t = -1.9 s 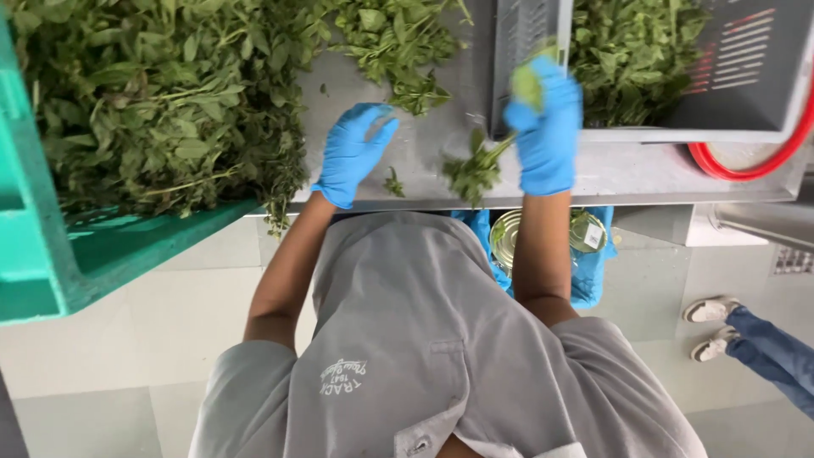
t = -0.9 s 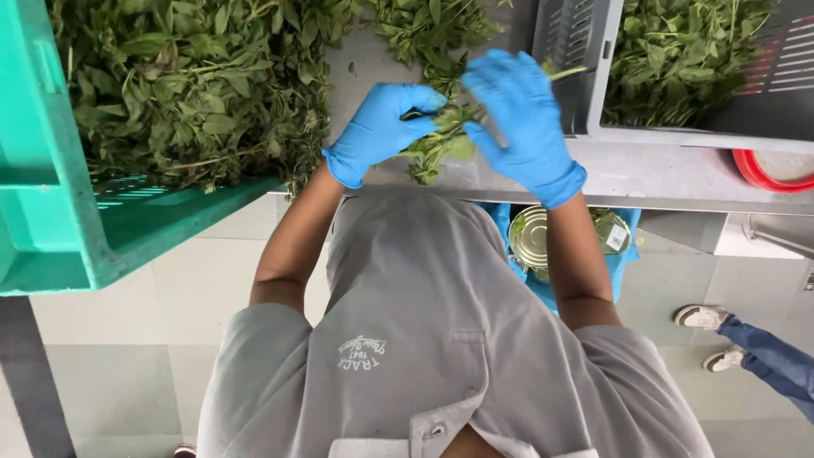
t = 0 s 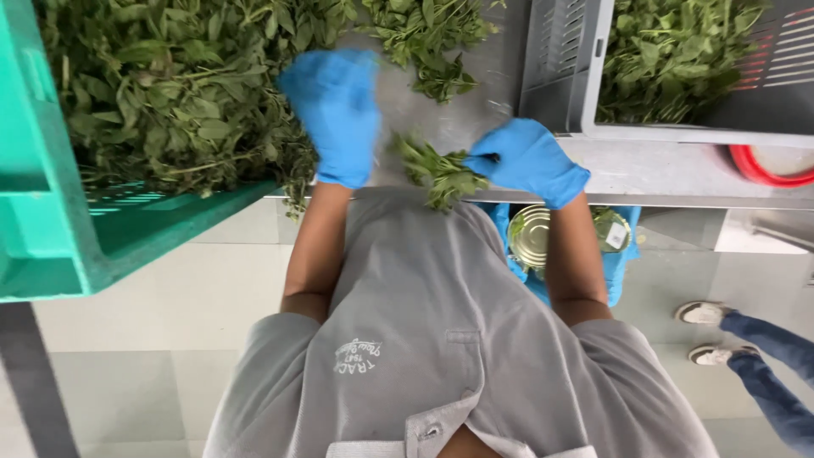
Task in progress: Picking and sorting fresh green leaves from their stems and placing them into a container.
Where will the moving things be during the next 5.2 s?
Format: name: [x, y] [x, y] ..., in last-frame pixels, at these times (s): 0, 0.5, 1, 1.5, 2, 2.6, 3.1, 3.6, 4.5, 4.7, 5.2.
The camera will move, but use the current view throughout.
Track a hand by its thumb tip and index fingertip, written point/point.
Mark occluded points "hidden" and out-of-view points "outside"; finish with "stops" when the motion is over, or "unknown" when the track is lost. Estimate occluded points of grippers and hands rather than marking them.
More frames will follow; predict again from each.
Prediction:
leafy green sprig with long stem: [441, 172] [461, 89] [465, 94] [485, 95] [477, 93] stops
small green leafy shoot: hidden hidden hidden hidden hidden [452, 58] [437, 90] [446, 127] [482, 143] [479, 144] [459, 205]
left hand: [386, 99]/[394, 79] [438, 149]/[420, 92] [436, 134]/[417, 83] [431, 133]/[421, 101] [454, 136]/[445, 112] [421, 132]/[423, 118] [426, 125]/[404, 74] [414, 112]/[427, 91] [405, 124]/[403, 124] [421, 137]/[423, 107] [450, 204]/[453, 198]
right hand: [470, 162]/[477, 156] [478, 128]/[476, 118] [460, 139]/[462, 124] [478, 131]/[479, 116] [460, 128]/[460, 123] [465, 110]/[470, 93] [446, 131]/[452, 124] [461, 144]/[469, 134] [508, 170]/[508, 173] [499, 167]/[499, 160] [467, 195]/[465, 194]

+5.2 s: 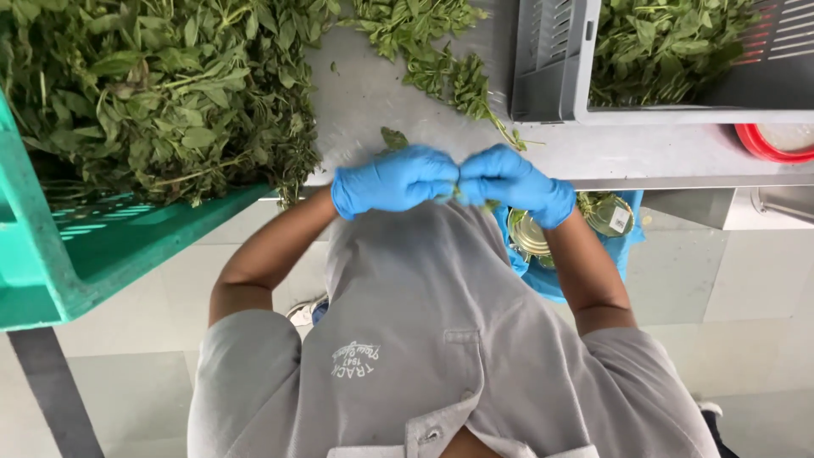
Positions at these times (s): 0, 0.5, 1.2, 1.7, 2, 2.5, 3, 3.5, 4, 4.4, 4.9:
leafy green sprig with long stem: [467, 87] [467, 87] [467, 87] [467, 87] [467, 87] [478, 90] [457, 121] [448, 135] [439, 148] [447, 144] [466, 141]
small green leafy shoot: [458, 193] [451, 139] [394, 110] [559, 24] hidden hidden hidden hidden hidden hidden hidden
left hand: [448, 193]/[451, 186] [458, 145]/[449, 129] [395, 110]/[403, 119] [523, 21]/[521, 27] unknown
right hand: [466, 182]/[464, 181] [477, 117]/[456, 102] [656, 138]/[661, 119] [545, 210]/[564, 196] [474, 123]/[494, 90] [478, 125]/[482, 114] [480, 148]/[476, 148] [485, 145]/[495, 158] [463, 176]/[457, 158] [467, 157]/[467, 146] [466, 159]/[476, 147]

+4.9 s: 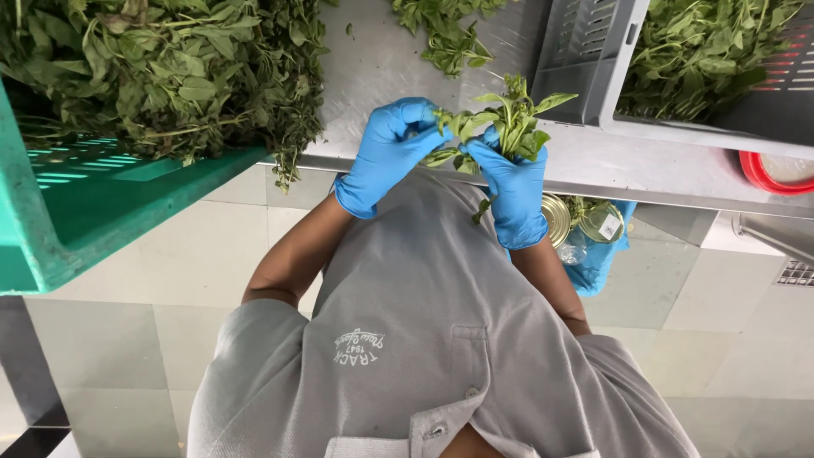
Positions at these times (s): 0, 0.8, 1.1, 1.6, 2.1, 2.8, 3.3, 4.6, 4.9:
leafy green sprig with long stem: [506, 127] [521, 123] [508, 117] [505, 140] [502, 114] [492, 136] [485, 149] [505, 130] [473, 127]
left hand: [453, 143]/[453, 127] [407, 110]/[399, 99] [456, 156]/[452, 146] [446, 187]/[453, 193] [447, 119]/[442, 79] [466, 128]/[459, 109] [404, 84]/[398, 84] [430, 137]/[432, 105] [441, 131]/[447, 106]
right hand: [475, 147]/[487, 136] [496, 139]/[509, 140] [483, 138]/[494, 140] [474, 180]/[488, 171] [489, 135]/[485, 131] [469, 140]/[464, 134] [480, 158]/[475, 159] [490, 155]/[488, 127] [466, 163]/[465, 126]

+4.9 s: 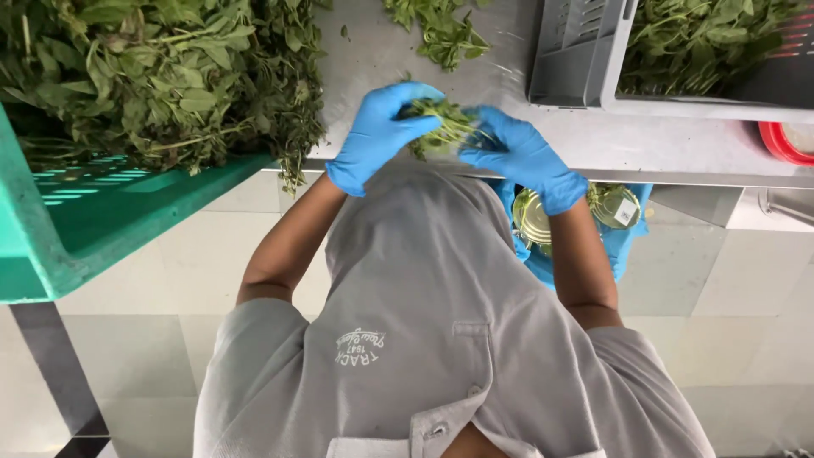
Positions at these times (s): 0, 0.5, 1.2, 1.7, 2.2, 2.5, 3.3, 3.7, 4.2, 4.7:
leafy green sprig with long stem: [440, 125] [419, 158] [451, 185] [466, 239] [514, 137] [466, 133] [459, 207] [373, 258] [445, 178] [455, 259]
left hand: [438, 126]/[443, 101] [450, 149]/[446, 143] [472, 174]/[450, 161] [477, 222]/[465, 226] [449, 100]/[444, 106] [458, 116]/[476, 110] [473, 221]/[458, 228] [395, 256]/[384, 264] [462, 180]/[455, 192] [462, 256]/[440, 258]
right hand: [465, 157]/[463, 120] [472, 152]/[466, 142] [506, 168]/[503, 162] [539, 211]/[522, 200] [595, 136]/[598, 145] [535, 146]/[530, 142] [531, 205]/[511, 188] [668, 232]/[664, 209] [549, 136]/[509, 140] [562, 204]/[540, 224]

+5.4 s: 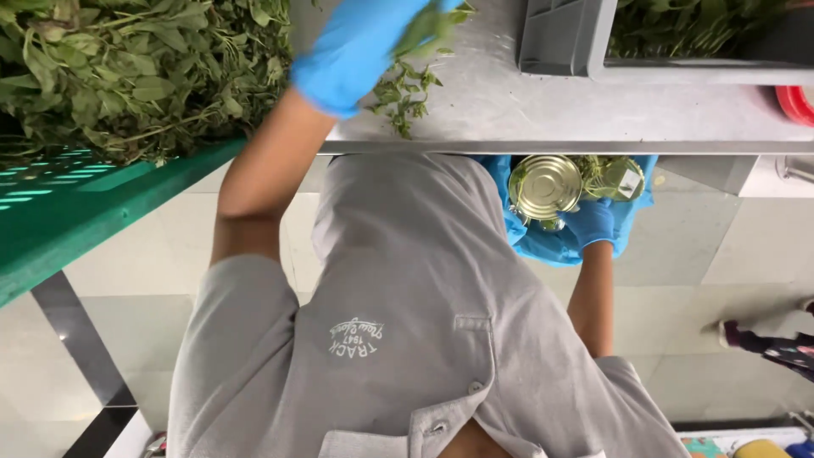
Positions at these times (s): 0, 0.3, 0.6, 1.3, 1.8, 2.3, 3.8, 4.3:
bushy green herb sprig: [438, 2] [438, 2] [438, 2] [438, 2] [438, 2] [449, 45] [460, 97] [491, 131]
small clump of leaf scraps: [403, 94] [403, 94] [396, 73] hidden hidden hidden hidden hidden
left hand: outside/[423, 25] outside outside [340, 30]/[345, 22] [386, 19]/[380, 15] [372, 65]/[366, 51] [430, 106]/[425, 87] [400, 142]/[425, 137]
right hand: [559, 208]/[579, 182] [506, 131]/[511, 122] [397, 111]/[413, 33] [588, 136]/[598, 133] [495, 61]/[505, 44] [463, 63]/[476, 65] [453, 111]/[455, 80] [478, 127]/[475, 123]

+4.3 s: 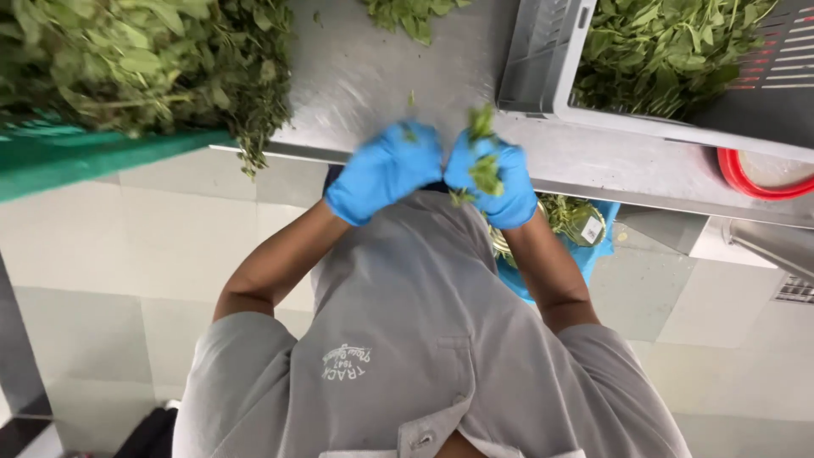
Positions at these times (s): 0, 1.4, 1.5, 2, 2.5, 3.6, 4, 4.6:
bushy green herb sprig: [481, 153] [434, 101] [438, 101] [437, 93] [457, 88] [513, 88] [440, 103] [426, 130]
left hand: [402, 146]/[425, 145] [369, 78]/[369, 100] [375, 81]/[381, 93] [380, 87]/[388, 90] [385, 88]/[392, 95] [411, 90]/[399, 100] [428, 97]/[430, 64] [419, 109]/[415, 103]
right hand: [469, 147]/[467, 144] [437, 120]/[440, 86] [438, 121]/[439, 90] [428, 134]/[433, 92] [432, 120]/[452, 92] [493, 118]/[511, 90] [430, 134]/[437, 90] [451, 116]/[447, 103]

